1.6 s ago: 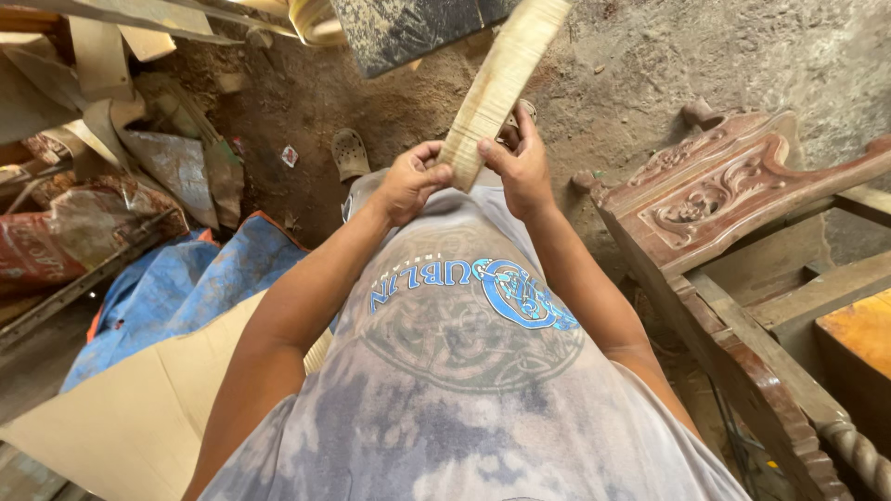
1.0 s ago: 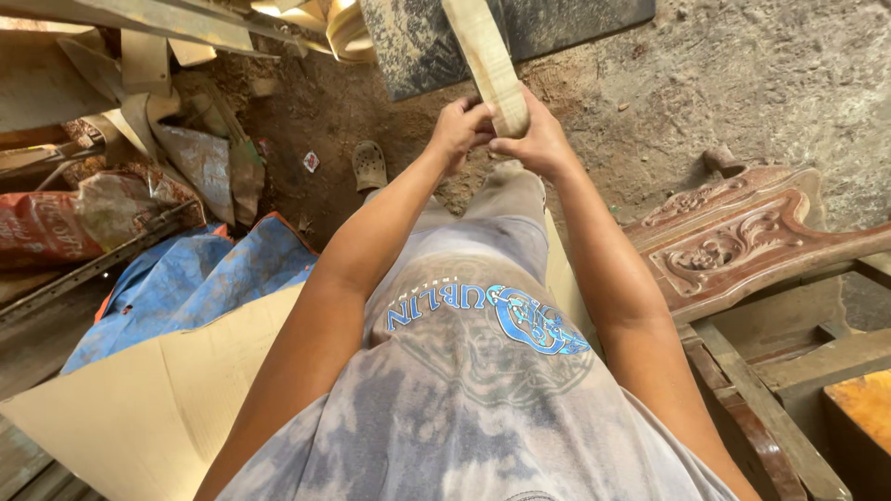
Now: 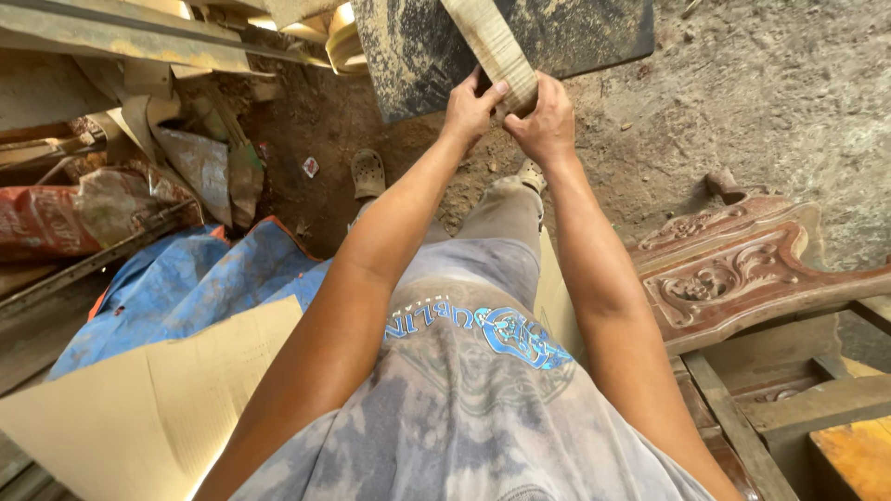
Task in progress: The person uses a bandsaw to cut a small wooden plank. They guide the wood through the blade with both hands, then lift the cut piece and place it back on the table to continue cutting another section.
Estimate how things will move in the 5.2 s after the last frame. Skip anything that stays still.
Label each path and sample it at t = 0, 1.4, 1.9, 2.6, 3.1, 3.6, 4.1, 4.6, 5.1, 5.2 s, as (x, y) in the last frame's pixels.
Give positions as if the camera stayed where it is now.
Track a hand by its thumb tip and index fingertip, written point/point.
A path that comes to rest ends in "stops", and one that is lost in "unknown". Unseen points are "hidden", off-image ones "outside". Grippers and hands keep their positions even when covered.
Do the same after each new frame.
left hand: (504, 86)/(493, 66) (525, 77)/(483, 62) (525, 77)/(486, 69) (526, 76)/(489, 63) (524, 76)/(491, 65) (519, 74)/(490, 66) (512, 74)/(483, 65) (525, 87)/(476, 77) stops
right hand: (509, 115)/(534, 77) (526, 109)/(548, 75) (539, 110)/(555, 77) (538, 105)/(557, 75) (536, 106)/(557, 76) (531, 103)/(552, 73) (525, 109)/(549, 79) (518, 115)/(537, 74) (525, 112)/(541, 81) (525, 111)/(542, 82)

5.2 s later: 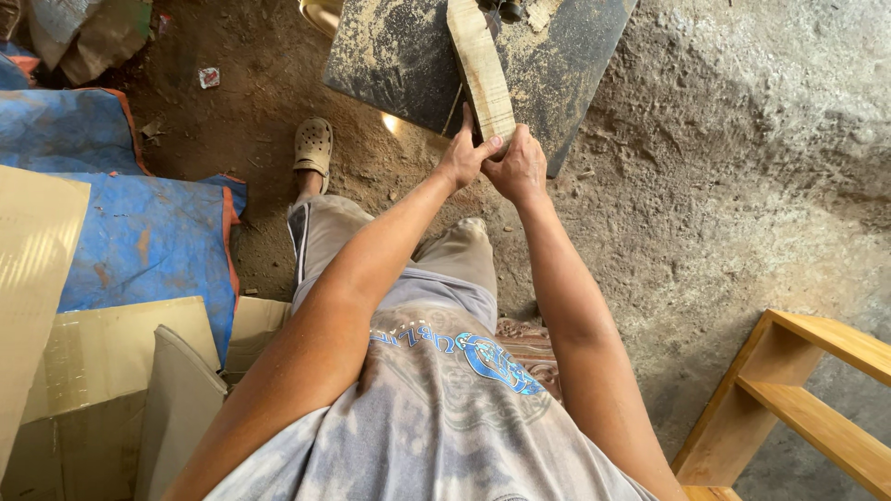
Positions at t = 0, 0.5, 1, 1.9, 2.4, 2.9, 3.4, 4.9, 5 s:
left hand: (501, 135)/(461, 99) (500, 135)/(461, 99) (494, 136)/(461, 96) (492, 138)/(468, 86) (491, 135)/(470, 86) (492, 132)/(479, 96) (491, 132)/(476, 98) (491, 130)/(481, 101) (490, 132)/(470, 98)
right hand: (487, 155)/(512, 143) (483, 153)/(510, 141) (477, 151)/(505, 141) (472, 149)/(503, 142) (474, 150)/(502, 143) (471, 149)/(503, 140) (468, 148)/(501, 140) stops

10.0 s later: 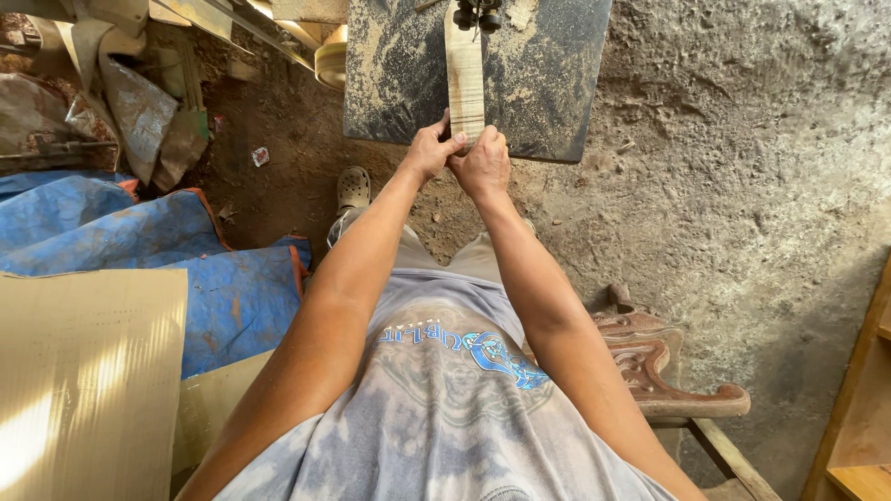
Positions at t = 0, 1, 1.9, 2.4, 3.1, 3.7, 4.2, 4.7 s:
left hand: (465, 135)/(452, 110) (466, 134)/(455, 110) (467, 134)/(454, 112) (469, 134)/(453, 109) (466, 133)/(451, 110) (469, 140)/(459, 124) stops
right hand: (446, 151)/(483, 138) (448, 149)/(482, 137) (450, 148)/(484, 134) (449, 146)/(484, 134) (452, 143)/(484, 133) (456, 138)/(486, 130) stops

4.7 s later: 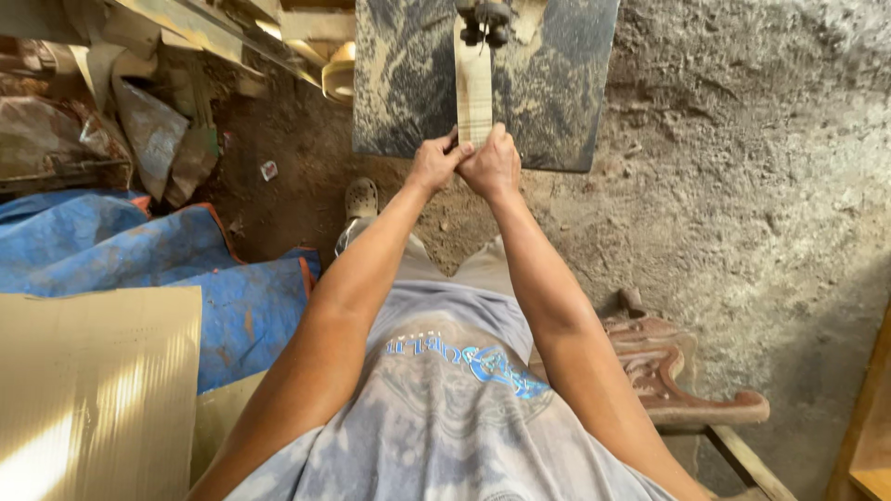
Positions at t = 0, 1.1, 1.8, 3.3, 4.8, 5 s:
right hand: (464, 142)/(490, 138) (465, 136)/(491, 130) (457, 152)/(489, 126) (459, 160)/(486, 128) stops

